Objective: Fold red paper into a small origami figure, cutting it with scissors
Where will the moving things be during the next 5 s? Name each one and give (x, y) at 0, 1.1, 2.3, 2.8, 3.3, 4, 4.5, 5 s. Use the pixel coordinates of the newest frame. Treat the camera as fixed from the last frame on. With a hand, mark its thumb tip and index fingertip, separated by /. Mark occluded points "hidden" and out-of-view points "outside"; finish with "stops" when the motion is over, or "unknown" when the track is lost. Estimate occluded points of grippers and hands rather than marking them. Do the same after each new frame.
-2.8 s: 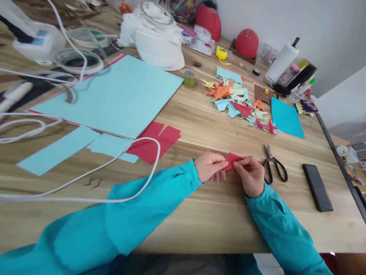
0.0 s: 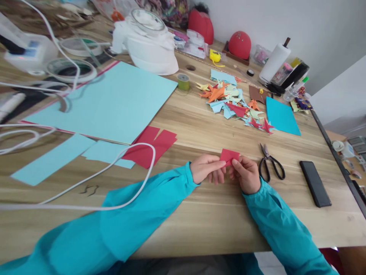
left hand: (229, 162)/(224, 172) (231, 172)/(226, 177) (229, 164)/(225, 171) (229, 171)/(223, 174) (229, 171)/(223, 174) (227, 172)/(224, 174) (228, 165)/(224, 171) (228, 165)/(224, 171)
right hand: (233, 161)/(233, 168) (231, 162)/(230, 171) (235, 158)/(233, 165) (235, 158)/(232, 164) (235, 158)/(233, 166) (235, 157)/(233, 164) (234, 158)/(232, 165) (233, 161)/(235, 157)

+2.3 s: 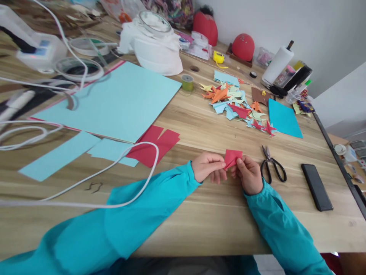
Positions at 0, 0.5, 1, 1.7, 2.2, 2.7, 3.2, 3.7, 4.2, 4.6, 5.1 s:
left hand: (232, 165)/(227, 171) (231, 171)/(225, 175) (231, 172)/(225, 175) (229, 172)/(226, 174) (230, 166)/(226, 172) (230, 166)/(226, 172) (230, 172)/(224, 176) (230, 175)/(224, 178) (232, 172)/(226, 177) (230, 174)/(227, 177) (235, 175)/(231, 179)
right hand: (238, 159)/(234, 166) (237, 159)/(234, 165) (237, 159)/(235, 167) (237, 158)/(235, 165) (236, 159)/(234, 166) (235, 162)/(237, 158) (233, 162)/(237, 163) (233, 162)/(237, 164) (233, 162)/(238, 164) (237, 161)/(242, 160) (232, 165)/(240, 163)

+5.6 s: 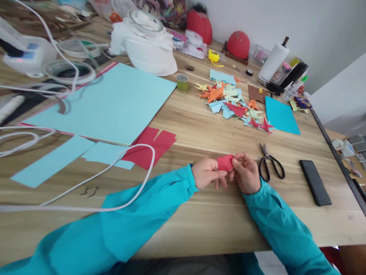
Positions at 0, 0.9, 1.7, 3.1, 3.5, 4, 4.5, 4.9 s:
small folded red paper: (225, 163) (227, 162) (223, 165) (229, 162) (232, 156) (226, 164) (221, 167) (219, 169)
left hand: (231, 175)/(227, 180) (231, 173)/(228, 179) (232, 174)/(227, 181) (226, 159)/(216, 162) (220, 149)/(213, 151) (228, 161)/(222, 163) (229, 158)/(226, 164) (228, 157)/(226, 164)
right hand: (232, 160)/(235, 158) (229, 164)/(230, 172) (226, 167)/(228, 176) (227, 169)/(229, 178) (230, 164)/(228, 173) (232, 165)/(233, 160) (230, 171)/(227, 165) (227, 174)/(221, 167)

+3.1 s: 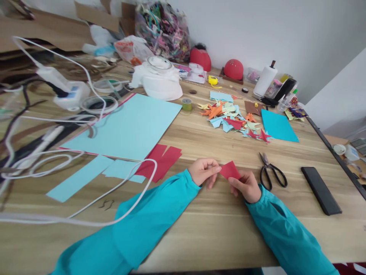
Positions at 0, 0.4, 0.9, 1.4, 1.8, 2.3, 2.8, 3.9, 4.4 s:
small folded red paper: (229, 171) (232, 165) (227, 173) (223, 176) (221, 178) (222, 179) (221, 182) stops
left hand: (226, 168)/(218, 172) (220, 160)/(214, 162) (228, 170)/(223, 173) (228, 167)/(228, 174) (227, 166)/(227, 174) (228, 170)/(227, 174) (229, 170)/(226, 177) (229, 170)/(222, 180) (229, 173)/(225, 179)
right hand: (228, 178)/(230, 187) (230, 173)/(230, 183) (232, 173)/(233, 169) (232, 180)/(228, 174) (229, 183)/(222, 177) (225, 179)/(224, 182) (223, 180)/(224, 185) stops

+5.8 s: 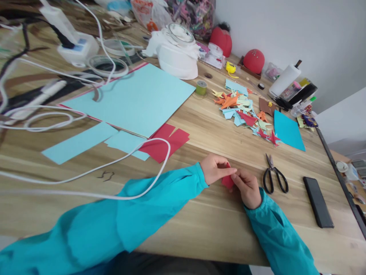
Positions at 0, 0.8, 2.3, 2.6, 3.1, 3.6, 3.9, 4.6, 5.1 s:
small folded red paper: (228, 179) (227, 178) (230, 177) (230, 177) (234, 174) (233, 182) (232, 184) (236, 179) (229, 178)
left hand: (239, 168)/(229, 175) (238, 167)/(229, 175) (236, 166)/(234, 175) (236, 162)/(233, 174) (234, 168)/(233, 173) (234, 177)/(223, 184) (232, 178)/(223, 185) (229, 171)/(224, 179) (234, 171)/(229, 176)
right hand: (232, 175)/(229, 184) (233, 175)/(231, 183) (234, 176)/(235, 183) (233, 176)/(234, 182) (238, 173)/(237, 172) (234, 174)/(235, 179) (234, 174)/(236, 184) (239, 171)/(238, 178) (234, 175)/(232, 179)

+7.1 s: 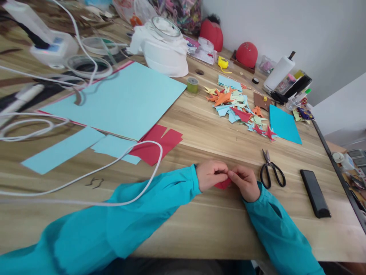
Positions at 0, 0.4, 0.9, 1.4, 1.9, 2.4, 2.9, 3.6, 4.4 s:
small folded red paper: (224, 183) (229, 178) (225, 172) (224, 167) (229, 170) (230, 171) (229, 172) (230, 174) (229, 170)
left hand: (228, 176)/(223, 182) (226, 172)/(223, 178) (233, 176)/(225, 181) (234, 164)/(223, 168) (230, 171)/(229, 170) (231, 169)/(230, 164) (231, 168)/(233, 162) (237, 169)/(232, 167) (232, 170)/(228, 167)
right hand: (228, 172)/(231, 181) (234, 167)/(235, 176) (231, 169)/(232, 178) (231, 169)/(232, 188) (233, 169)/(232, 169) stops

